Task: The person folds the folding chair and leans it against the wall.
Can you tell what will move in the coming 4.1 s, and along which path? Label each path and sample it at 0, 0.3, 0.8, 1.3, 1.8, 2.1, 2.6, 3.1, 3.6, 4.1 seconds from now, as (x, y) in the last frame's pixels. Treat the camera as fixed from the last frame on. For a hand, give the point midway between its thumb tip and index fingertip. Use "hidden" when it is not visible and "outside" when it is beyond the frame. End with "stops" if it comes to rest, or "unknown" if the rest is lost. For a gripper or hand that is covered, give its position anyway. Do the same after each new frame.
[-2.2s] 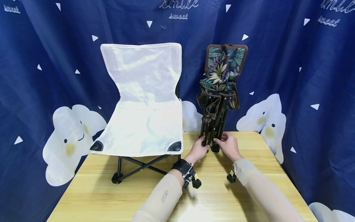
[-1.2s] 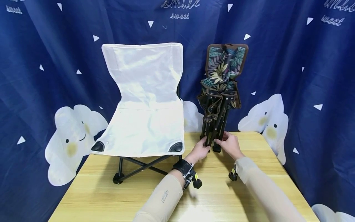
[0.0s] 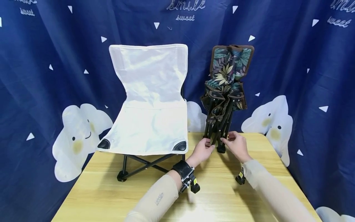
left hand: (212, 144) (215, 145) (216, 150) (218, 155) (220, 162) (221, 164) (219, 160) (204, 142) (179, 125) (155, 119)
right hand: (225, 137) (225, 135) (223, 134) (223, 133) (223, 130) (221, 129) (216, 127) (210, 126) (202, 127) (194, 129)

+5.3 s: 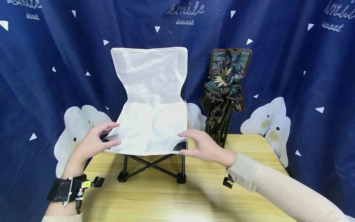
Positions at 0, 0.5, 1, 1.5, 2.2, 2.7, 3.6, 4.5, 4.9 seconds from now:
left hand: (118, 134) (112, 141) (108, 146) (104, 149) (102, 149) (102, 149) (106, 143) (109, 140) (110, 139)
right hand: (178, 145) (177, 151) (179, 152) (180, 152) (181, 152) (181, 152) (180, 149) (179, 146) (178, 143)

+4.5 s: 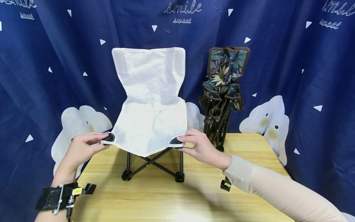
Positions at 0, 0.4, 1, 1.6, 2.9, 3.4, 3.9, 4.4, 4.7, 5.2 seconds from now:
left hand: (106, 141) (107, 139) (110, 136) (114, 133) (123, 127) (125, 126) (123, 127) (124, 127) (126, 126) (132, 123)
right hand: (177, 146) (177, 143) (176, 140) (175, 136) (171, 131) (169, 130) (171, 129) (172, 129) (172, 127) (169, 124)

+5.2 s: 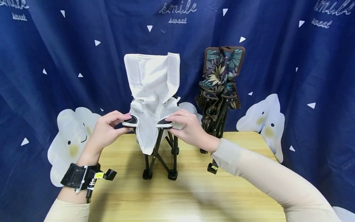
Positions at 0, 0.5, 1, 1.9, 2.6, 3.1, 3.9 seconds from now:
left hand: (129, 124) (134, 122) (137, 121) stops
right hand: (166, 124) (163, 122) (161, 121) stops

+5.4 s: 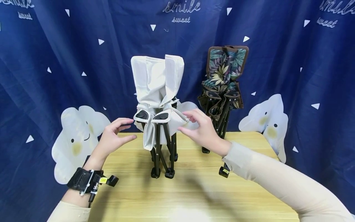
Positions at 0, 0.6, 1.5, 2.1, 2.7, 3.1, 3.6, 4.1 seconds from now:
left hand: (132, 130) (135, 140) (144, 153) (147, 158) (148, 158) stops
right hand: (180, 122) (188, 132) (181, 148) (175, 156) (174, 158) (172, 157) stops

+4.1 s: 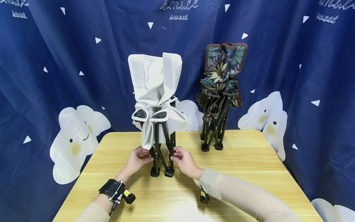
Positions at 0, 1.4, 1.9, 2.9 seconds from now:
white folding chair: (156, 112) (162, 106) (164, 103) (167, 98)
left hand: (150, 156) (155, 147) (157, 143) (159, 137)
right hand: (170, 155) (173, 146) (174, 142) (176, 135)

